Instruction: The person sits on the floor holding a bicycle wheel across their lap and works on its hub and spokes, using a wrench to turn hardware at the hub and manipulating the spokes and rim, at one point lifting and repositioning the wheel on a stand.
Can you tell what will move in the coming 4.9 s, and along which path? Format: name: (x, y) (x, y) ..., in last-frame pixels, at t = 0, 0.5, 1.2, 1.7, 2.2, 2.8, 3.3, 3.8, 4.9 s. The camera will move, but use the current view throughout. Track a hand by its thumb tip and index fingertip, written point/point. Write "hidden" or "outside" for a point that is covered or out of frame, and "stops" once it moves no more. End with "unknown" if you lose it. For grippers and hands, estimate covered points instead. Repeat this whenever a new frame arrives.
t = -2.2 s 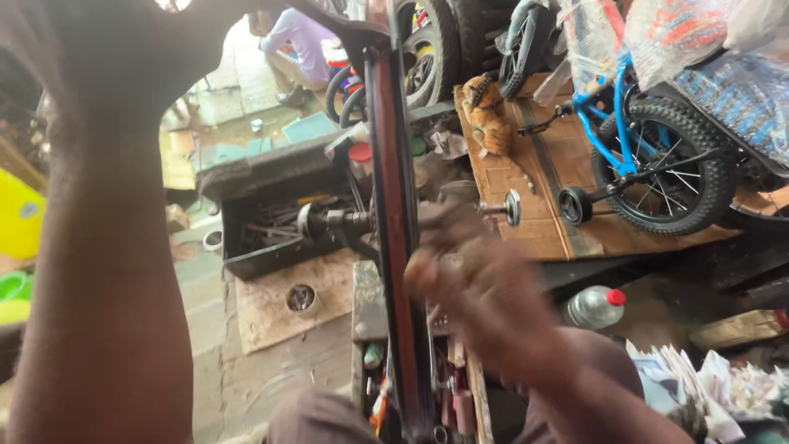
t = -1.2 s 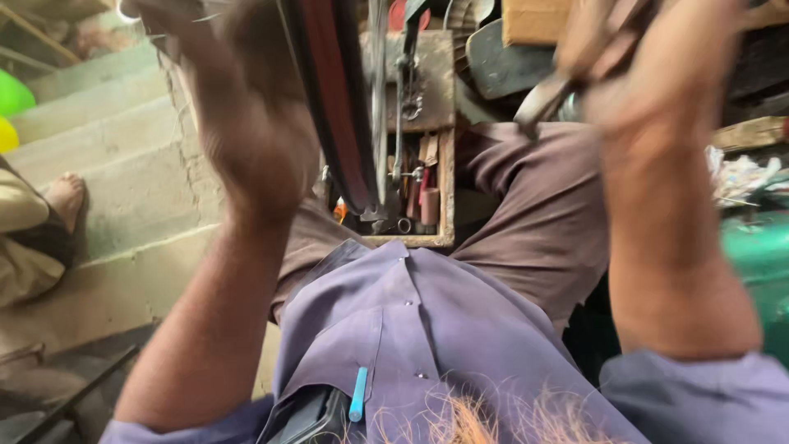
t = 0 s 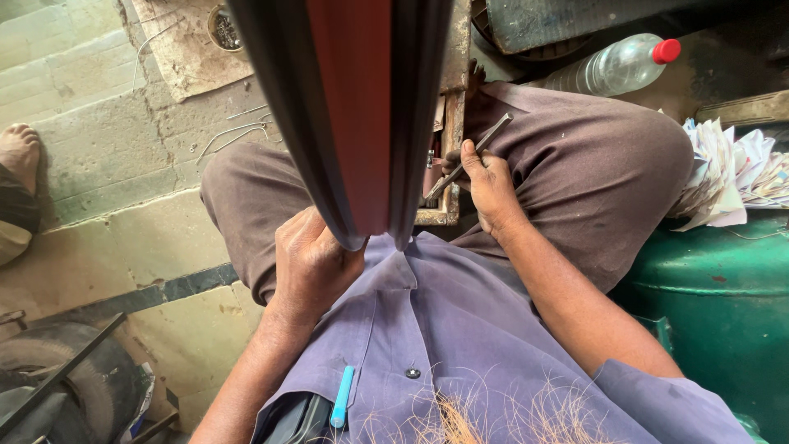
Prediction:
bicycle wheel with red rim strip: (357, 92) (355, 95) (329, 106) (317, 109) (327, 109) (327, 109) (323, 109) (304, 110) (304, 109)
left hand: (362, 224)/(360, 220) (356, 231)/(359, 229) (363, 232)/(355, 232) (361, 239)/(362, 229) (362, 232)/(357, 232) stops

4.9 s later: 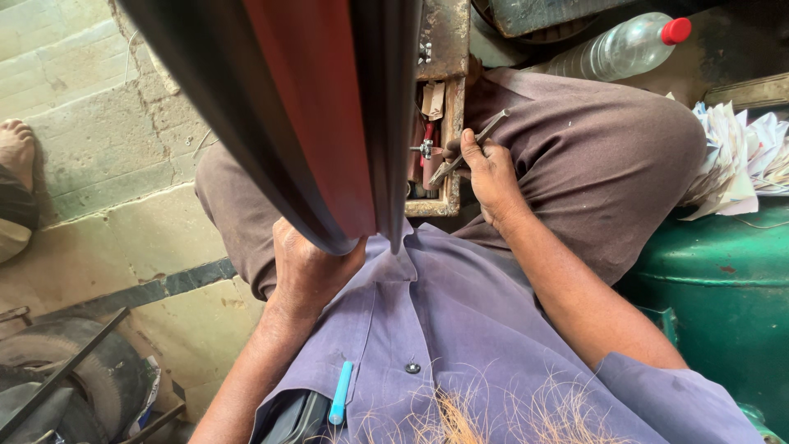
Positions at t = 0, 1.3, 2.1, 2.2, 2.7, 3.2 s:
bicycle wheel with red rim strip: (308, 99) (296, 107) (273, 96) (274, 98) (261, 91) (241, 86)
left hand: (360, 224)/(359, 223) (369, 230)/(362, 221) (363, 92)/(381, 89) (363, 91)/(382, 77) (381, 78)/(374, 62) (370, 72)/(378, 87)

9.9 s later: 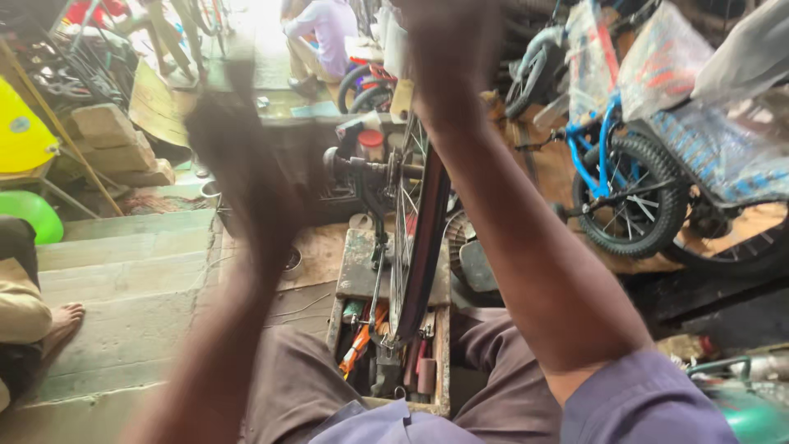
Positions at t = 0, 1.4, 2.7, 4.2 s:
bicycle wheel with red rim strip: (417, 228) (414, 277) (358, 302) (340, 293)
metal pliers: hidden (432, 388) (430, 365) (430, 365)
left hand: (324, 110)/(297, 82) (388, 232)/(389, 239) (364, 377)/(357, 364) (389, 382)/(395, 353)
right hand: outside/(431, 6) (420, 395)/(423, 391) (440, 342)/(434, 333) (428, 353)/(426, 360)

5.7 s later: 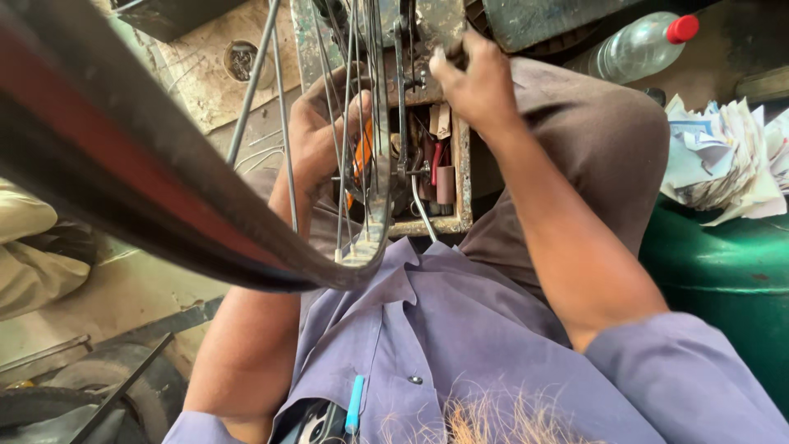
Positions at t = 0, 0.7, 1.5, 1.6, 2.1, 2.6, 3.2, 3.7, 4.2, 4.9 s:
bicycle wheel with red rim strip: (222, 148) (225, 145) (233, 135) (230, 136) (255, 140) (244, 146) (239, 146) (239, 163) (252, 177) (288, 173)
ring-shaped spoke wrench: (418, 78) (408, 157) (417, 148) (420, 150) (424, 151) (419, 152) (411, 151) (381, 154) (392, 131) (410, 95)
left hand: (371, 91)/(359, 60) (347, 105)/(351, 70) (354, 98)/(352, 57) (358, 94)/(356, 42) (341, 98)/(333, 63) (347, 123)/(342, 109) (363, 132)/(379, 125) (331, 269)/(324, 227) (330, 282)/(325, 226) (348, 280)/(330, 254)
right hand: (426, 56)/(434, 58) (419, 154)/(406, 138) (422, 144)/(415, 130) (426, 147)/(419, 134) (431, 149)/(423, 134) (425, 151)/(417, 135) (417, 150)/(412, 132) (372, 158)/(374, 152) (377, 150)/(382, 134) (412, 97)/(422, 97)

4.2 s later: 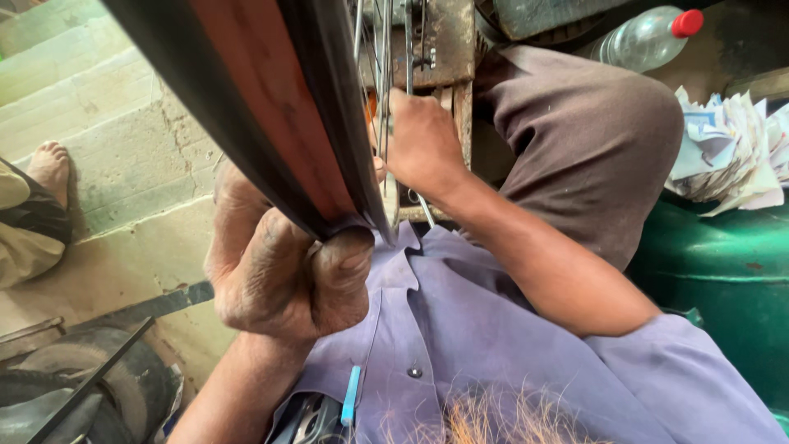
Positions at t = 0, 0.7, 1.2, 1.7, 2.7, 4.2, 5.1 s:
bicycle wheel with red rim strip: (284, 99) (315, 107) (324, 106) (313, 106) (339, 110) (380, 111) (384, 110)
ring-shaped spoke wrench: (398, 102) (418, 66) (462, 76) (455, 71) (438, 62) hidden (490, 70)
left hand: (365, 217)/(353, 166) (374, 226)/(352, 202) (383, 218)/(377, 211) (371, 212)/(354, 170) (386, 229)/(371, 206) (401, 219)/(385, 206) (392, 219)/(381, 204)
right hand: (381, 123)/(387, 106) (423, 66)/(432, 68) (473, 67)/(459, 47) (397, 139)/(387, 135) (404, 58)/(401, 55) (410, 140)/(406, 107) (502, 69)/(495, 55)

